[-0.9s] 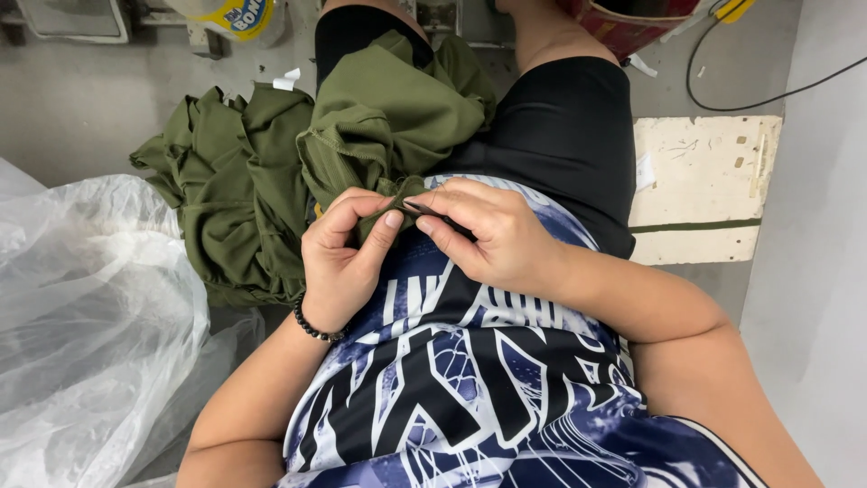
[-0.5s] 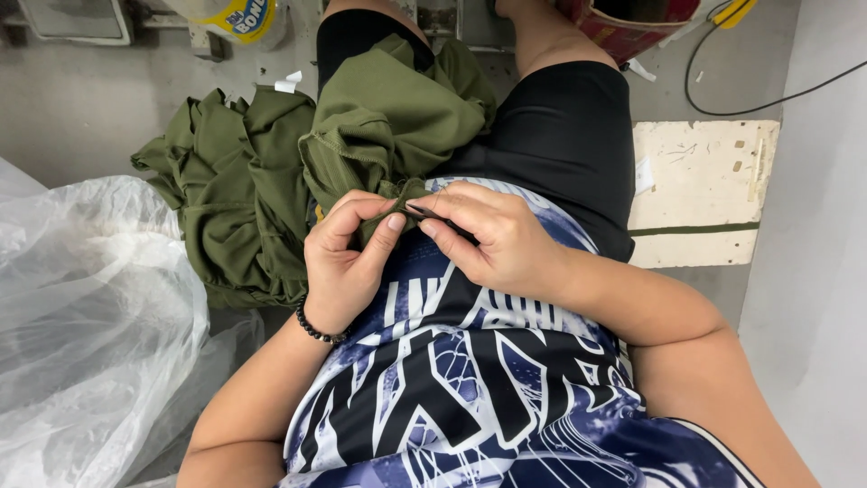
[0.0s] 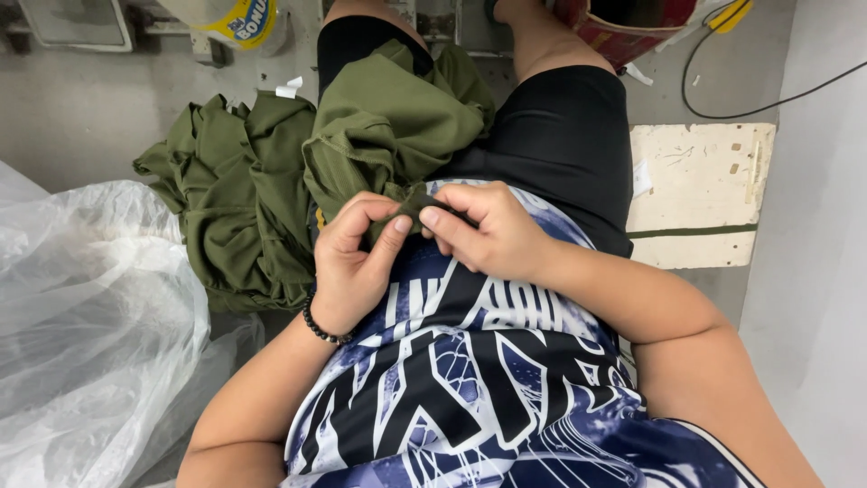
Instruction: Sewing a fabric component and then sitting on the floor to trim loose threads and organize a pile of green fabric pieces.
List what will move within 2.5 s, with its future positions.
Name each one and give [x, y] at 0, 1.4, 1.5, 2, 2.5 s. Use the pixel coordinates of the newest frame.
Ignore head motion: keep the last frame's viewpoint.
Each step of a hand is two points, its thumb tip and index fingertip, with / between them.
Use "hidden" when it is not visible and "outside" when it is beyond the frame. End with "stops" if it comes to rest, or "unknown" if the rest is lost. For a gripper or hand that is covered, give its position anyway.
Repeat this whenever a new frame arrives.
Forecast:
olive green garment: [389, 130] [411, 146] [416, 154] [408, 159] [391, 173]
black thread snips: [444, 210] [465, 222] [463, 255] [511, 174] [517, 218]
left hand: [405, 217]/[407, 216] [415, 228]/[423, 224] [411, 240]/[416, 246] [449, 244]/[447, 237] [457, 250]/[446, 244]
right hand: [431, 211]/[438, 241] [432, 219]/[442, 226] [434, 261]/[432, 254] [483, 192]/[483, 198] [471, 218]/[469, 226]

